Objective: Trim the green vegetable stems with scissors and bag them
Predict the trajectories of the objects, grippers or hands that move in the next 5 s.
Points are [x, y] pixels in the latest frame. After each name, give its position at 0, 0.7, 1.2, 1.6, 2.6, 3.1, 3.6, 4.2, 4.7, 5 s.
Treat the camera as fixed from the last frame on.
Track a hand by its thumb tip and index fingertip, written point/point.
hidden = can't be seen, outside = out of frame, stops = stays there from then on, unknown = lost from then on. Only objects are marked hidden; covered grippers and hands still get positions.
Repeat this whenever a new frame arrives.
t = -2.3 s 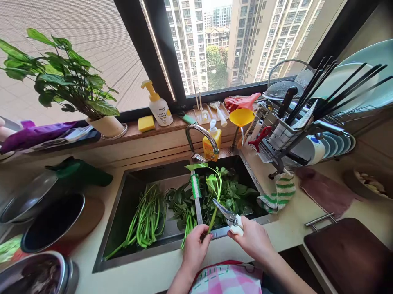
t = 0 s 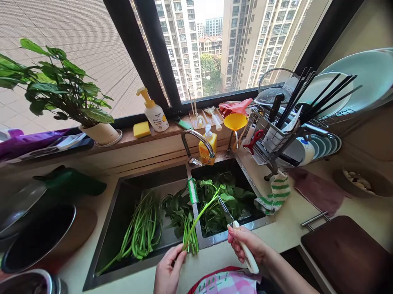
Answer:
white-handled kitchen scissors: [236, 226] [233, 230] [225, 236] [228, 244] [231, 247] [226, 252] [230, 249] [227, 249] [227, 242] [227, 236]
long curved water spinach stalk: [200, 215] [206, 219] [147, 248] [126, 228] hidden hidden hidden hidden hidden hidden
short water spinach stalk: hidden hidden hidden hidden [159, 228] [197, 221] [199, 225] [201, 230] [202, 230] [204, 230]
left hand: [186, 251]/[187, 245] [193, 251]/[193, 246] [148, 255]/[155, 248] [125, 233]/[131, 232] [160, 233]/[158, 238] [192, 240]/[191, 242] [200, 231]/[199, 235] [203, 226]/[206, 231] [206, 227]/[208, 231] [208, 230]/[208, 234]
right hand: [226, 225]/[229, 241] [222, 232]/[229, 240] [217, 242]/[227, 249] [218, 249]/[229, 261] [222, 251]/[229, 259] [214, 263]/[223, 258] [219, 253]/[224, 258] [217, 254]/[219, 264] [219, 245]/[220, 257] [217, 238]/[218, 249]

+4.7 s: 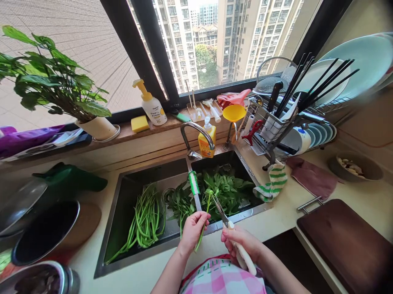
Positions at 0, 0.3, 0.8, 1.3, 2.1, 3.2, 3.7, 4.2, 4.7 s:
white-handled kitchen scissors: [230, 226] [229, 221] [234, 222] [231, 225] [227, 229] [236, 226] [231, 238] [233, 227] [235, 219]
short water spinach stalk: [206, 216] [207, 217] [160, 216] hidden hidden hidden hidden hidden hidden
slender water spinach stalk: hidden hidden hidden hidden [183, 201] [206, 209] [199, 202] [208, 202] [209, 207]
left hand: [209, 213]/[211, 218] [211, 217]/[211, 221] [162, 210]/[163, 215] [158, 214]/[157, 214] [180, 226]/[183, 224] [203, 227]/[205, 225] [207, 213]/[204, 214] [214, 213]/[213, 212] [211, 212]/[215, 214]
right hand: [222, 229]/[223, 240] [220, 223]/[221, 233] [225, 223]/[231, 232] [222, 228]/[229, 239] [219, 235]/[224, 238] [227, 228]/[231, 237] [224, 247]/[230, 251] [224, 230]/[229, 238] [229, 222]/[225, 234]

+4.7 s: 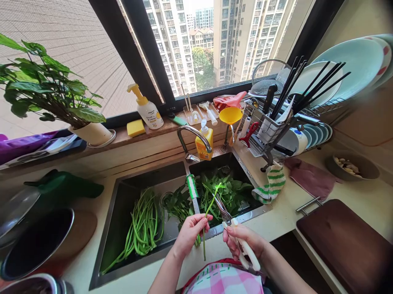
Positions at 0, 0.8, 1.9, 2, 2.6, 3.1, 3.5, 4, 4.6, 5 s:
white-handled kitchen scissors: [233, 225] [233, 223] [228, 243] [230, 243] [231, 241] [223, 236] [212, 236] [208, 237] [172, 227] [174, 228]
slender water spinach stalk: [207, 212] [204, 216] [127, 225] hidden hidden hidden hidden hidden hidden hidden
branched leafy water spinach sprig: hidden hidden hidden hidden [176, 220] [164, 215] [138, 230] [132, 231] [135, 233] [147, 222]
left hand: [209, 218]/[213, 219] [206, 211]/[210, 213] [139, 221]/[136, 218] [153, 219]/[151, 218] [180, 217]/[175, 222] [165, 231]/[168, 227] [141, 249]/[141, 246] [130, 263]/[128, 261] [140, 260]/[137, 259] [161, 242]/[159, 242]
right hand: [227, 228]/[224, 240] [225, 221]/[225, 235] [219, 248]/[224, 255] [220, 247]/[224, 254] [222, 243]/[227, 251] [216, 243]/[223, 247] [204, 245]/[213, 243] [201, 248]/[209, 247] [178, 238]/[178, 230] [176, 238]/[174, 235]

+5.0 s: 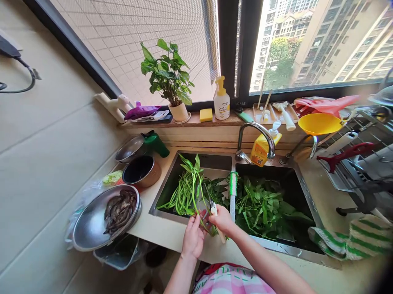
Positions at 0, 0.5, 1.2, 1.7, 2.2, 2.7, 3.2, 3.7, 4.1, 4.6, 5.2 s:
white-handled kitchen scissors: [212, 210] [242, 219] [252, 227] [178, 253] outside outside [96, 293] [110, 289] [181, 269] [277, 257] [277, 236]
branched leafy water spinach sprig: [195, 192] [217, 188] [214, 190] [133, 259] outside outside [70, 291] outside [132, 238] [228, 209] [234, 201]
left hand: [201, 214]/[199, 212] [216, 209]/[213, 206] [211, 214]/[208, 211] outside outside outside outside outside [114, 282]/[120, 277] [218, 235]/[217, 231] [226, 220]/[225, 219]
right hand: [211, 219]/[210, 215] [231, 221]/[237, 224] [241, 229]/[244, 236] [168, 262]/[176, 278] outside outside unknown

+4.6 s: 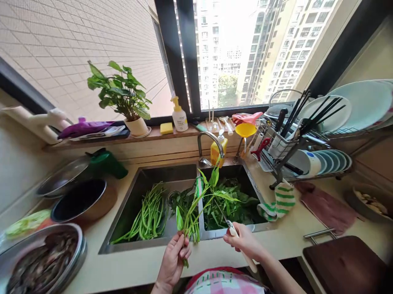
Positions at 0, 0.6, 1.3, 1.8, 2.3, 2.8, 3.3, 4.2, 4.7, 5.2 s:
white-handled kitchen scissors: [233, 232] [233, 216] [238, 217] [238, 215] [239, 215] [240, 214] [222, 224] outside outside outside
branched leafy water spinach sprig: [193, 208] [199, 201] [208, 203] [210, 205] [210, 206] [201, 204] [183, 207] outside outside outside
left hand: [185, 235]/[186, 233] [193, 219]/[192, 219] [199, 220]/[198, 219] [201, 221]/[200, 219] [203, 220]/[201, 219] [197, 216]/[196, 219] [181, 227]/[184, 225] outside outside outside
right hand: [224, 238]/[230, 236] [224, 218]/[232, 223] [232, 224]/[239, 223] [233, 223]/[240, 221] [233, 222]/[240, 223] [232, 217]/[239, 224] [216, 233]/[222, 235] outside outside outside

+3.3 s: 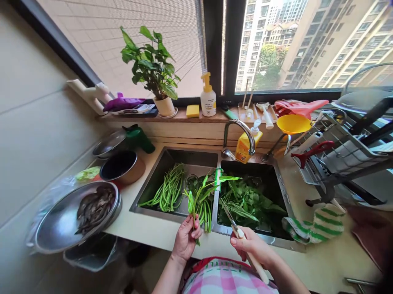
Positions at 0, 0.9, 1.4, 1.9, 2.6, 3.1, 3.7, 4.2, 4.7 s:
white-handled kitchen scissors: [238, 232] [126, 282] outside [81, 270] [77, 276] [70, 283] [85, 277] [83, 279] [95, 276]
branched leafy water spinach sprig: [198, 198] [89, 272] [46, 286] [67, 274] [72, 290] outside [75, 275] [87, 269] [77, 277]
left hand: [194, 218]/[197, 217] outside/[93, 286] outside [68, 286]/[78, 284] outside outside [65, 280]/[62, 283] [82, 272]/[78, 259] [65, 286]/[65, 292]
right hand: [230, 241]/[235, 242] outside/[129, 292] outside [75, 279]/[80, 282] [69, 287]/[77, 286] [67, 291]/outside [83, 290]/[86, 286] [74, 292]/[79, 288] [85, 293]/[96, 286]

